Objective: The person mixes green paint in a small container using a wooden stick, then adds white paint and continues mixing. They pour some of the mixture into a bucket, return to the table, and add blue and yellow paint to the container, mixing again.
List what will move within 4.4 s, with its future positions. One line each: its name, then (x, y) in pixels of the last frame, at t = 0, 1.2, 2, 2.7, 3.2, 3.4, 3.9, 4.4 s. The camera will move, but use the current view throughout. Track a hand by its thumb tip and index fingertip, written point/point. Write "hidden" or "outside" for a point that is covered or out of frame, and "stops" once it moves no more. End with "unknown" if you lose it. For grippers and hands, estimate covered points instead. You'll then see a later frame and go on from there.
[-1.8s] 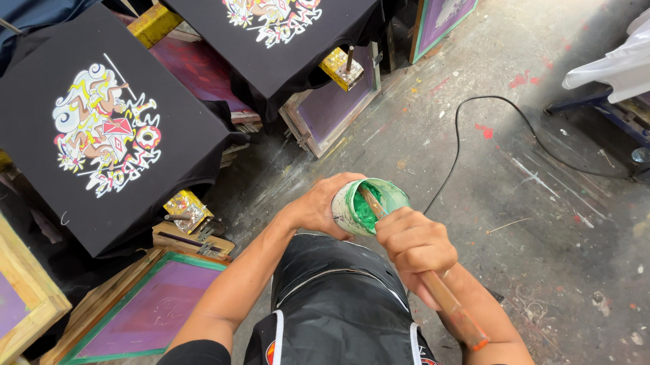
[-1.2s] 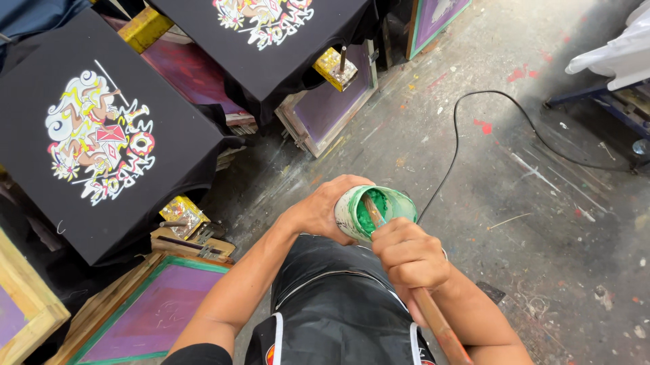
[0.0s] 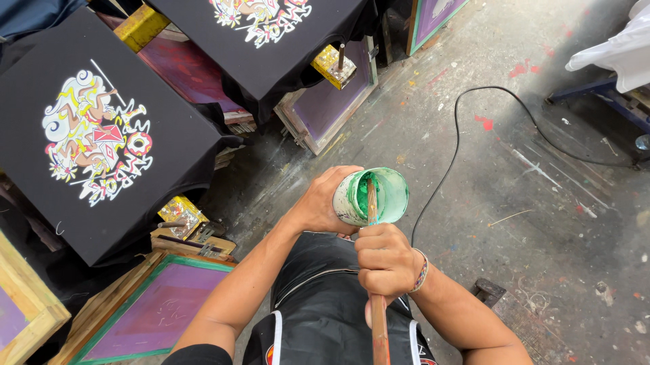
small plastic container of green paint: (371, 197) (360, 207) (354, 203) (366, 210) (359, 208) (363, 205) (349, 204) (304, 202)
wooden stirring stick: (377, 284) (463, 230) (447, 242) (446, 246) (484, 234) (485, 237) (452, 213) (378, 171)
left hand: (354, 224)/(364, 172) (355, 229)/(355, 181) (350, 224)/(346, 178) (363, 231)/(364, 183) (359, 232)/(349, 185) (362, 227)/(346, 179) (352, 225)/(333, 180) (315, 214)/(279, 189)
right hand: (370, 322)/(371, 278) (491, 249)/(434, 236) (468, 271)/(416, 245) (457, 276)/(413, 248) (512, 249)/(455, 237) (519, 256)/(460, 242) (477, 227)/(426, 215) (407, 156)/(375, 171)

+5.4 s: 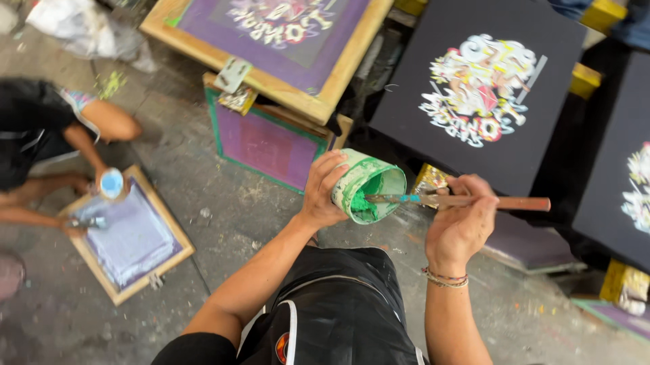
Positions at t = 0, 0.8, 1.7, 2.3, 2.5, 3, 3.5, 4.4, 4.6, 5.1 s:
small plastic container of green paint: (369, 188) (369, 184) (243, 318) outside outside outside outside outside outside outside
wooden stirring stick: (457, 202) (445, 161) (309, 266) outside outside outside outside outside outside outside
left hand: (370, 203)/(348, 167) (376, 198)/(347, 173) (258, 314)/(208, 341) outside outside outside outside outside outside outside
right hand: (494, 200)/(468, 182) (422, 170)/(417, 172) (290, 280)/(286, 289) outside outside outside outside outside outside outside

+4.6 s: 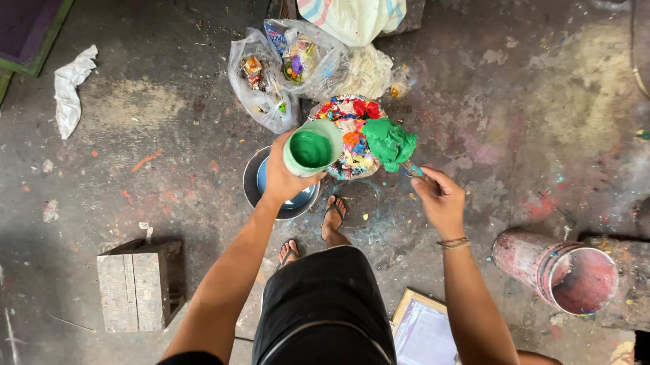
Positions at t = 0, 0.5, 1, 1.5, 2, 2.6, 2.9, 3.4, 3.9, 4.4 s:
small plastic container of green paint: (313, 148) (294, 163) (298, 174) (276, 180) (245, 209) (245, 236) (258, 231) (272, 218) (352, 325) outside
wooden stirring stick: (416, 172) (367, 147) (373, 152) (389, 179) (376, 154) (362, 149) (357, 156) (362, 210) outside outside
left hand: (323, 175)/(293, 131) (307, 185)/(274, 149) (306, 198)/(279, 157) (278, 205)/(260, 157) (250, 234)/(228, 188) (250, 256)/(232, 216) (262, 250)/(244, 208) (267, 243)/(260, 194) (340, 333)/(358, 298) outside
right hand: (414, 180)/(420, 170) (370, 159)/(366, 161) (380, 168)/(380, 173) (400, 207)/(392, 206) (380, 173)/(379, 171) (356, 167)/(355, 168) (350, 176)/(347, 176) (361, 239)/(355, 236) outside outside

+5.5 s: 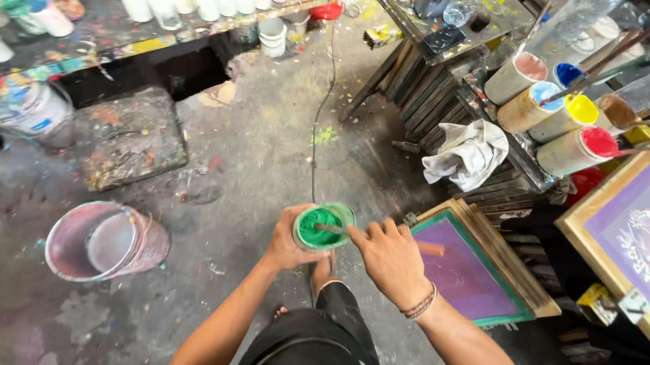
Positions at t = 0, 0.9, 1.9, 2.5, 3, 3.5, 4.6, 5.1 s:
small plastic container of green paint: (323, 227) outside outside outside outside outside outside outside
wooden stirring stick: (378, 238) outside outside outside outside outside outside outside
left hand: (327, 253)/(313, 210) (304, 7)/outside outside outside outside outside outside outside
right hand: (371, 242)/(350, 226) outside outside outside outside outside outside outside

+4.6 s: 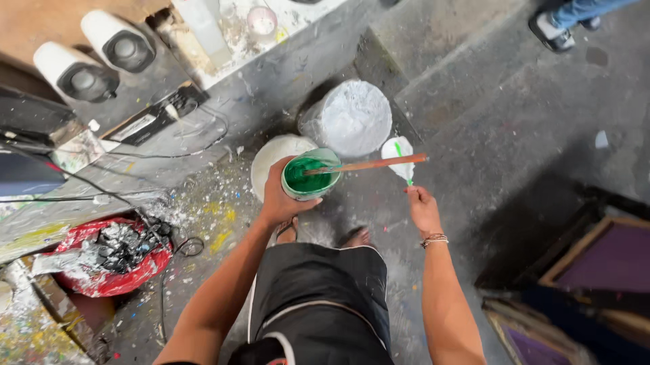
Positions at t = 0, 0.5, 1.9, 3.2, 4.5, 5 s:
small plastic container of green paint: (311, 174) (339, 140) (328, 135) (334, 152) (338, 139) (341, 139)
wooden stirring stick: (367, 165) (370, 113) (344, 106) (345, 116) (353, 106) (356, 96)
green-handled plastic spoon: (401, 164) (349, 129) (370, 115) (343, 127) (382, 112) (363, 132)
left hand: (318, 204)/(292, 157) (359, 146)/(323, 134) (340, 145)/(313, 141) (351, 156)/(320, 158) (351, 146)/(325, 144) (356, 144)/(327, 144)
right hand: (410, 189)/(404, 190) (362, 130)/(364, 130) (391, 106)/(388, 113) (349, 121)/(351, 119) (404, 107)/(398, 104) (382, 128)/(377, 123)

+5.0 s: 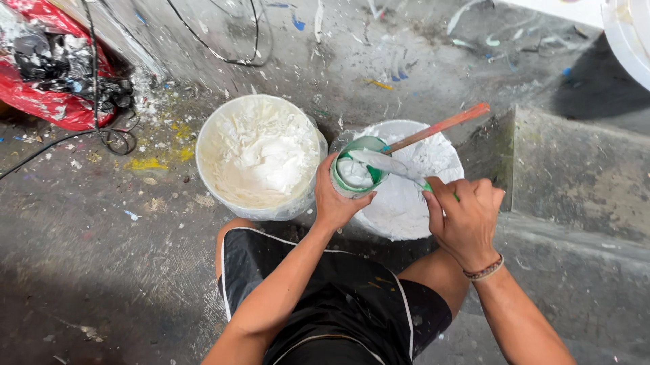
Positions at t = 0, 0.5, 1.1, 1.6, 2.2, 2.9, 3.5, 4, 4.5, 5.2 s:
small plastic container of green paint: (360, 167) (346, 165) (200, 182) (170, 246) (184, 215) (195, 158) outside hidden outside hidden
wooden stirring stick: (432, 130) (406, 120) (225, 102) (182, 173) (205, 148) (236, 56) hidden hidden outside hidden
green-handled plastic spoon: (394, 168) (381, 169) (294, 156) (269, 155) (240, 154) (206, 131) hidden outside outside hidden
left hand: (371, 195)/(336, 155) (360, 193)/(323, 155) (245, 194)/(183, 186) (215, 245)/(154, 251) (218, 227)/(155, 218) (234, 181)/(159, 158) outside unknown
right hand: (427, 192)/(426, 181) (416, 188)/(413, 181) (314, 161)/(323, 166) (256, 163)/(267, 165) (264, 150)/(263, 154) (264, 134)/(251, 119) unknown

